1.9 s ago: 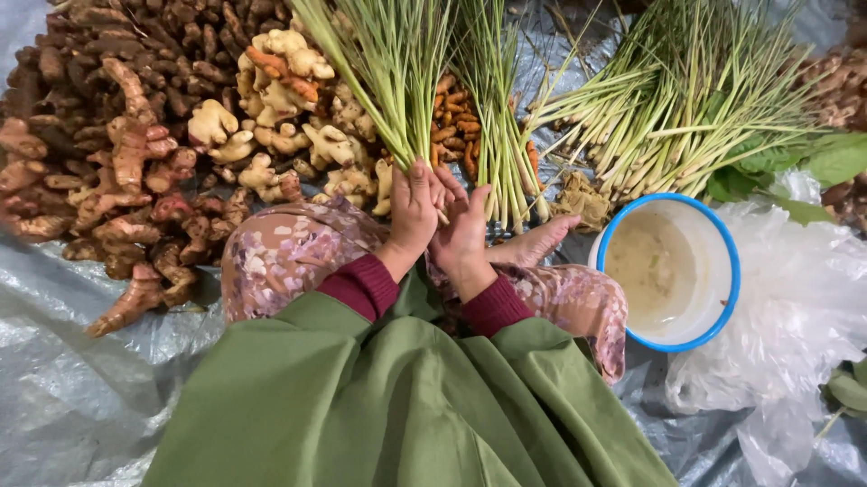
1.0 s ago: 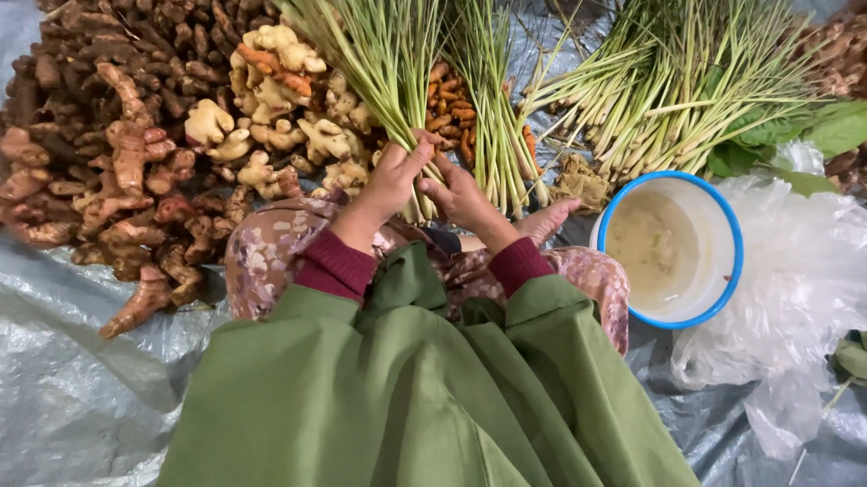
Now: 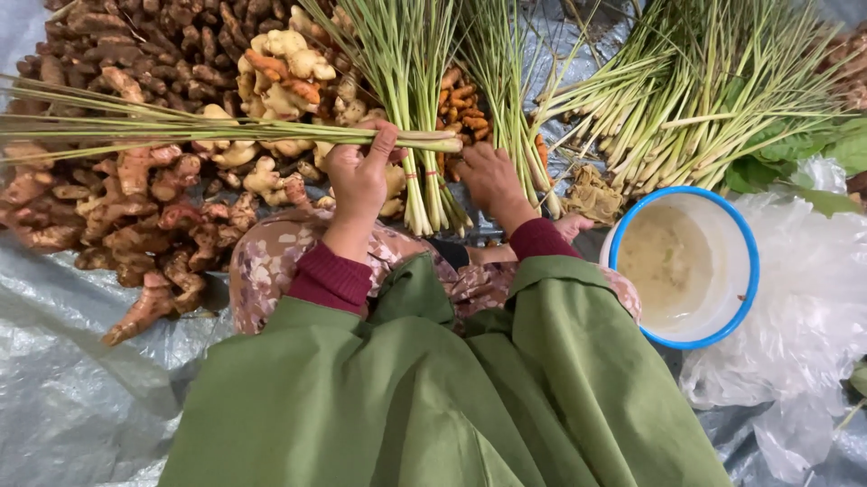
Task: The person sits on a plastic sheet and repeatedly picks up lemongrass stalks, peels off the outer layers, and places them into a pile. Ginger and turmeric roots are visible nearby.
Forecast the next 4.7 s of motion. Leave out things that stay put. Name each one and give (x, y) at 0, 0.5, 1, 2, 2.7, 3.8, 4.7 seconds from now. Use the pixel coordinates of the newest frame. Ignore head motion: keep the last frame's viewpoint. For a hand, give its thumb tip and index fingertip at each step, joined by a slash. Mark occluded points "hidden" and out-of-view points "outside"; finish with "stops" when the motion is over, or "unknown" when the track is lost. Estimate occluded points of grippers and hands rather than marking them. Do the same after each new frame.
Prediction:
lemongrass bunch: (271, 130) (267, 126) (360, 110) (316, 128) (325, 129) (318, 135) (296, 182)
red rubber band: hidden hidden (519, 146) (531, 150) (499, 170) (430, 159) (445, 168)
left hand: (390, 133)/(392, 133) (398, 141)/(404, 142) (450, 170)/(447, 170) (428, 148)/(429, 150) (422, 150)/(425, 156) (410, 142)/(416, 149) (438, 160)/(437, 157)
right hand: (460, 175)/(462, 173) (475, 170)/(479, 174) (521, 153)/(527, 126) (543, 166)/(536, 138) (513, 166)/(506, 151) (533, 181)/(523, 139) (478, 202)/(479, 172)

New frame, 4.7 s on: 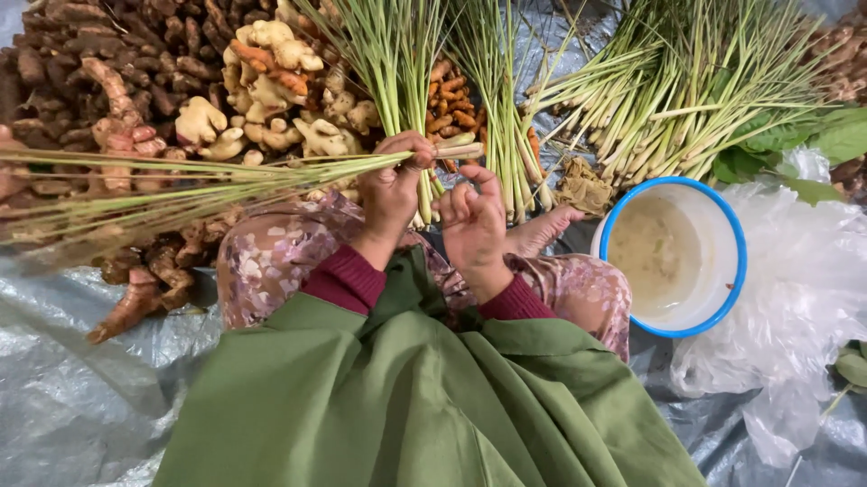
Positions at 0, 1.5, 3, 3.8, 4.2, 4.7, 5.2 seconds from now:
lemongrass bunch: (284, 177) (311, 116) (409, 101) (418, 106) (404, 112) (418, 111) (417, 108)
red rubber band: (436, 162) (416, 159) hidden hidden (421, 163) hidden hidden
left hand: (428, 154)/(428, 152) (404, 138)/(411, 145) (470, 203)/(464, 178) (462, 173)/(464, 181) (407, 130)/(432, 131) (458, 187)/(455, 163) (445, 159)/(445, 149)
right hand: (469, 197)/(471, 167) (518, 183)/(503, 145) (448, 217)/(443, 192) (429, 213)/(441, 223) (420, 213)/(435, 216) (435, 206)/(448, 206) (413, 207)/(430, 207)

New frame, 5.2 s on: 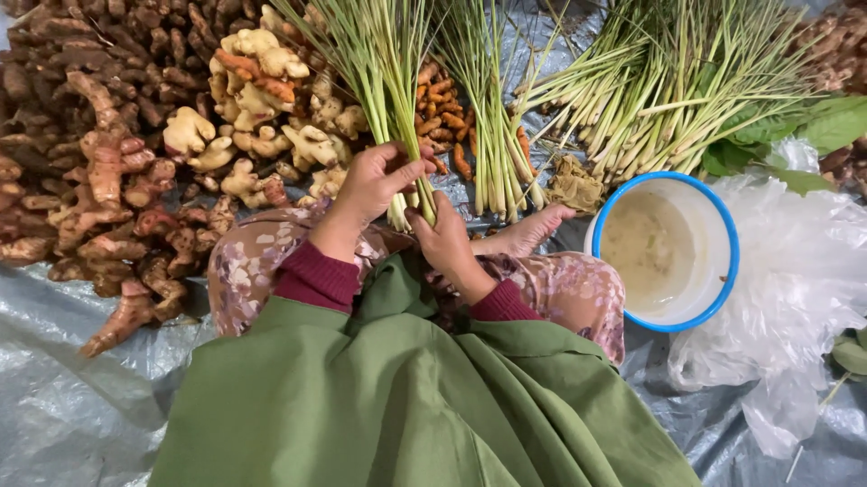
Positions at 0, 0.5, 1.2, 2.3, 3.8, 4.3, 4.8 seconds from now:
lemongrass bunch: hidden (483, 108) (488, 101) (489, 110) (409, 111) (418, 109) (428, 109)
left hand: (432, 161)/(432, 151) (406, 148)/(379, 124) (447, 197)/(457, 176) (461, 193)/(465, 182) (432, 160)/(439, 159) (439, 174)/(435, 179) (446, 168)/(444, 180)
right hand: (403, 209)/(420, 208) (398, 199)/(408, 166) (485, 173)/(508, 160) (475, 164)/(477, 155) (488, 177)/(501, 195) (498, 144)/(488, 145) (442, 174)/(455, 170)

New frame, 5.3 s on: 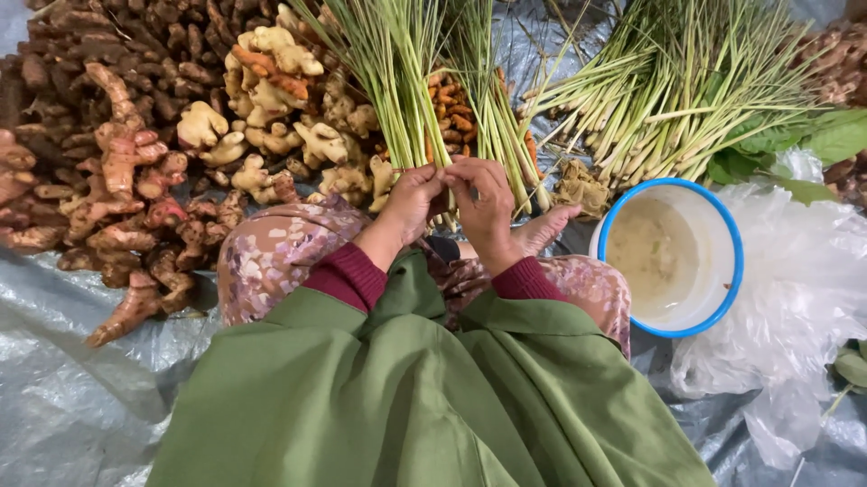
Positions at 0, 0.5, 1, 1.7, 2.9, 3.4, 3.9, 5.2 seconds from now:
lemongrass bunch: (420, 101) (403, 92) (296, 115) (316, 106) (311, 111) (353, 110) (373, 121) (303, 130)
red rubber band: hidden hidden hidden hidden hidden (450, 149) (449, 166) (418, 156)
left hand: (445, 175)/(451, 179) (450, 174)/(465, 153) (277, 95)/(287, 87) (406, 136)/(402, 137) (391, 128)/(393, 129) (429, 159)/(426, 161) (436, 160)/(436, 161) (412, 137)/(409, 138)
right hand: (444, 173)/(449, 169) (461, 173)/(444, 182) (433, 195)/(424, 200) (536, 146)/(468, 139) (454, 190)/(449, 184) (459, 147)/(462, 136) (472, 153)/(478, 141) (546, 157)/(544, 102)

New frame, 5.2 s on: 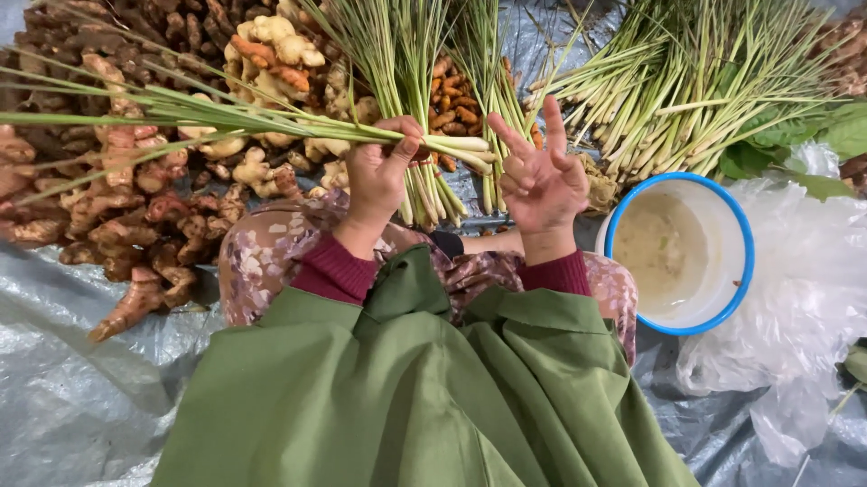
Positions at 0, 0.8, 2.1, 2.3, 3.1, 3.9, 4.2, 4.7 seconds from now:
lemongrass bunch: (305, 129) (323, 136) (276, 144) (304, 104) (423, 104) (418, 111) (405, 116) (396, 105)
red rubber band: (423, 156) (413, 145) (401, 125) (426, 155) hidden hidden hidden hidden
left hand: (417, 136)/(414, 137) (387, 130)/(394, 136) (369, 122)/(371, 125) (434, 153)/(437, 154) (462, 179)/(454, 146) (437, 152)/(434, 134) (425, 142)/(423, 137) (431, 164)/(428, 110)
right hand: (554, 157)/(553, 99) (512, 166)/(511, 129) (460, 178)/(458, 165) (455, 180)/(458, 152) (434, 201)/(435, 199) (421, 196)/(432, 181) (426, 187)/(435, 158) (418, 206)/(422, 171)

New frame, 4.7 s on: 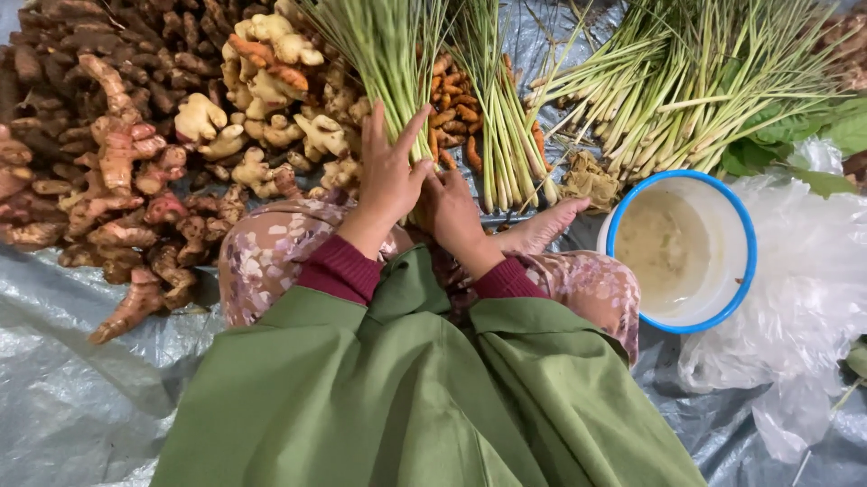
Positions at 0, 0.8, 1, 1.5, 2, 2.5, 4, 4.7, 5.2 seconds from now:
lemongrass bunch: (489, 108) (489, 108) (499, 96) (501, 95) (519, 105) (502, 102) (388, 89) (358, 92) (359, 95)
left hand: (431, 158)/(427, 102) (431, 144)/(429, 105) (434, 135)/(437, 109) (451, 149)/(455, 132) (478, 188)/(483, 165) (486, 208)/(472, 137) (394, 116)/(413, 120) (411, 143)/(424, 143) (407, 142)/(419, 143)
right hand: (418, 200)/(422, 165) (484, 173)/(499, 178) (498, 157)/(505, 163) (493, 150)/(498, 151) (464, 175)/(472, 169) (472, 178)/(474, 175) (437, 183)/(426, 181) (531, 152)/(470, 128) (524, 150)/(461, 130)

